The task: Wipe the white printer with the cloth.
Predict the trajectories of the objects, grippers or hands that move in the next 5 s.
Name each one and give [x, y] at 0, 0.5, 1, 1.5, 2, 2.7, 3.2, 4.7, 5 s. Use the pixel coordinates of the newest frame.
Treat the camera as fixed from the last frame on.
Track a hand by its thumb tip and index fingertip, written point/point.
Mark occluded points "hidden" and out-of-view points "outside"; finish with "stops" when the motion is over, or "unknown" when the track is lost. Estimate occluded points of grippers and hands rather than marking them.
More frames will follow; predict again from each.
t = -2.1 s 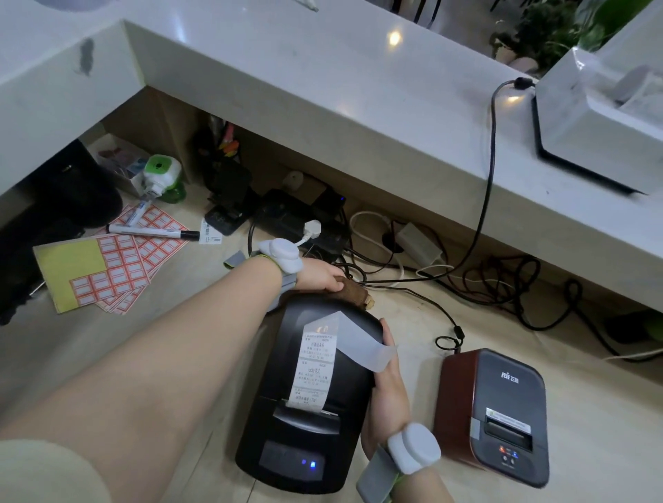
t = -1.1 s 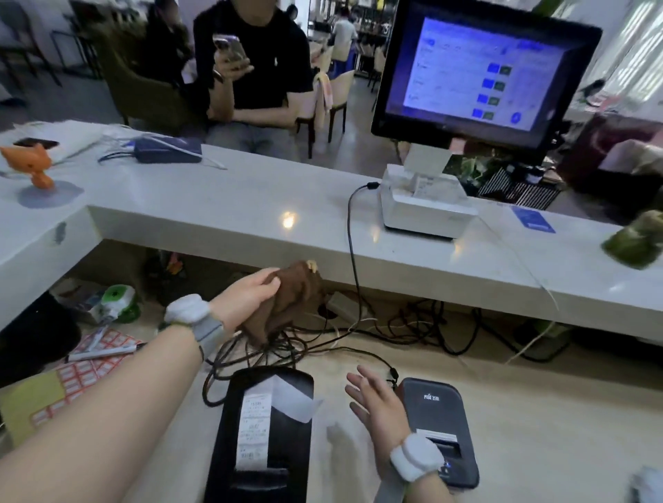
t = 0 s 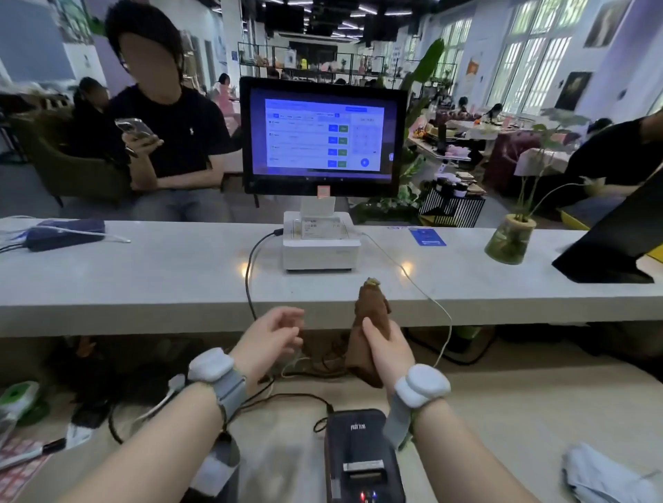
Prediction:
brown cloth: [369, 332] [372, 261] [305, 280] [286, 282] [371, 275] [368, 253] [358, 228] stops
left hand: [295, 329]/[307, 314] [278, 233]/[283, 220] [275, 235]/[290, 230] [278, 230]/[295, 230] [292, 241]/[297, 228] [287, 242]/[290, 227] stops
right hand: [366, 318]/[366, 318] [375, 251]/[395, 228] [310, 263]/[329, 260] [285, 265]/[289, 264] [379, 257]/[380, 263] [366, 236]/[361, 241] [362, 217]/[353, 225] [349, 211]/[351, 213] [355, 213]/[352, 219]

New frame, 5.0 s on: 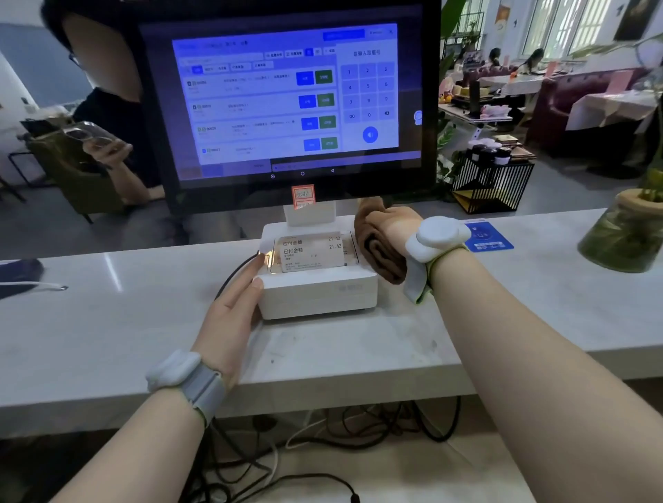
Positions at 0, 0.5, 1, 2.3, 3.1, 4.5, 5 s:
brown cloth: [377, 241] [379, 326] [297, 394] [237, 301] [238, 284] [246, 272] [246, 249]
left hand: [259, 280]/[264, 256] [260, 279]/[267, 256] [275, 366]/[311, 351] [250, 271]/[243, 266] [253, 248]/[245, 237] [263, 245]/[264, 254] [263, 221]/[259, 215]
right hand: [366, 217]/[364, 224] [384, 293]/[383, 282] [304, 346]/[288, 332] [373, 258]/[369, 248] stops

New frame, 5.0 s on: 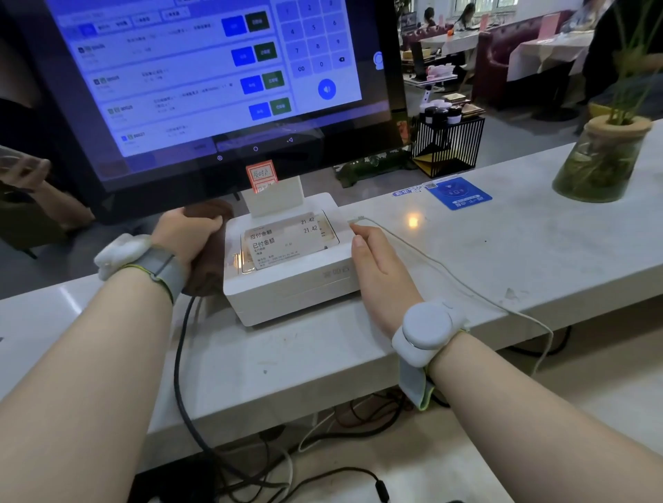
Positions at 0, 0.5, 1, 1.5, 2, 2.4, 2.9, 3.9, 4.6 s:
brown cloth: [209, 251] [211, 261] [207, 253] [234, 225] [266, 211] [234, 219] [251, 215] [258, 217] [267, 216]
left hand: [223, 216]/[216, 210] [226, 232]/[217, 223] [234, 210]/[234, 209] [263, 211]/[252, 212] [267, 214]/[255, 217] [233, 231]/[230, 227] [249, 226]/[246, 215] [259, 242]/[261, 222] [274, 240]/[285, 219]
right hand: [358, 237]/[347, 226] [356, 236]/[352, 217] [312, 204]/[310, 219] [308, 228]/[314, 233] [337, 212]/[344, 224] [298, 225]/[307, 206] [299, 223]/[313, 216] [305, 223]/[277, 207] [317, 228]/[284, 211]

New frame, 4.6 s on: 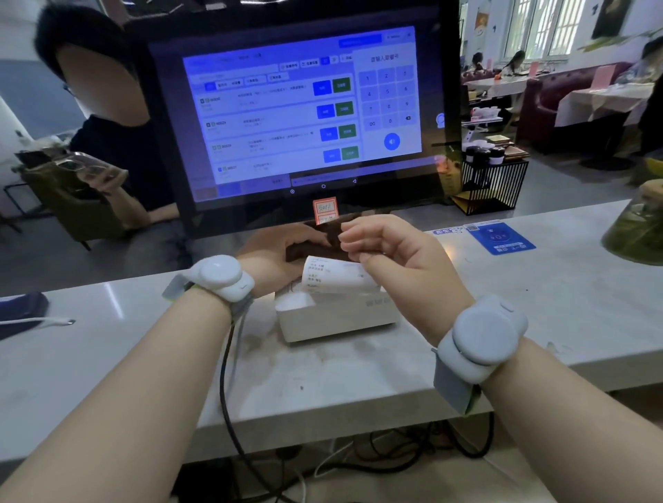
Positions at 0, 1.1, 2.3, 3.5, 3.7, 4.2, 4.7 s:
brown cloth: [319, 243] [333, 246] [349, 229] [266, 351] [277, 380] [282, 312] [335, 313]
left hand: [322, 265]/[335, 248] [345, 278]/[361, 260] [334, 261]/[344, 237] [269, 349]/[270, 359] [278, 371]/[277, 365] [231, 359]/[238, 333] [279, 321]/[292, 287]
right hand: [368, 261]/[343, 244] [361, 269]/[339, 253] [365, 272]/[339, 261] [368, 301]/[351, 276] [338, 324]/[340, 303] [315, 337]/[284, 286] [372, 329]/[340, 298]

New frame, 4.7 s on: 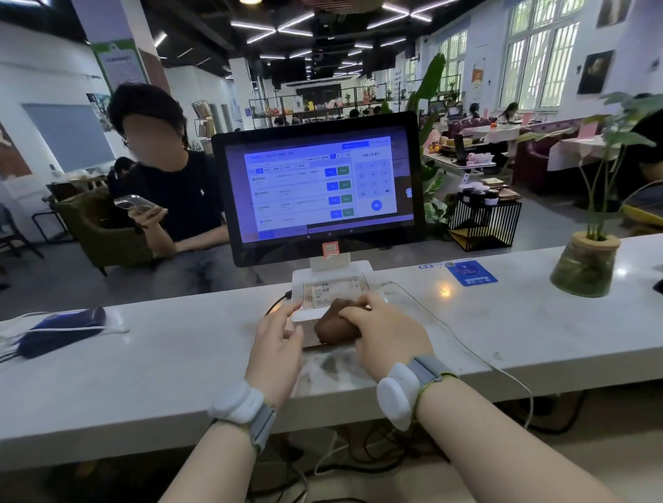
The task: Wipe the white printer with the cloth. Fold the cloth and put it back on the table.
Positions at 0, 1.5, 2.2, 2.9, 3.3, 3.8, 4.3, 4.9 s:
brown cloth: [337, 323] [378, 291] [370, 277] [399, 332] [422, 420] outside outside outside
left hand: [296, 327]/[307, 302] [299, 313]/[295, 293] [299, 314]/[296, 294] [303, 332]/[306, 310] [355, 436]/[346, 391] outside outside outside
right hand: [362, 334]/[341, 312] [404, 298]/[385, 289] [377, 285]/[383, 274] [421, 338]/[403, 327] [435, 417]/[410, 388] outside outside outside

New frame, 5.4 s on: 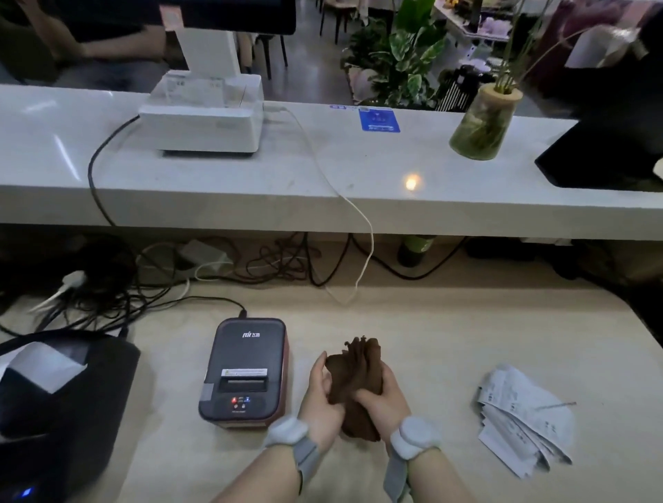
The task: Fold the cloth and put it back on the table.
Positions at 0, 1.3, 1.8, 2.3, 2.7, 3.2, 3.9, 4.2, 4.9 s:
brown cloth: [355, 384] [351, 386] [381, 386] [379, 389] [396, 378] [394, 386] [384, 383] [363, 381] [354, 384]
left hand: [340, 406]/[325, 358] [359, 426]/[343, 397] [322, 434]/[322, 403] [348, 431]/[364, 401] [380, 427]/[398, 392] [393, 407]/[396, 383] [388, 376]/[394, 358] [341, 352]/[361, 356] [324, 387]/[323, 355]
right hand: [352, 394]/[361, 358] [365, 383]/[368, 366] [443, 371]/[435, 349] [443, 364]/[431, 342] [478, 369]/[467, 343] [445, 368]/[459, 367] [424, 355]/[420, 330] [364, 364]/[366, 333] [366, 373]/[364, 354]

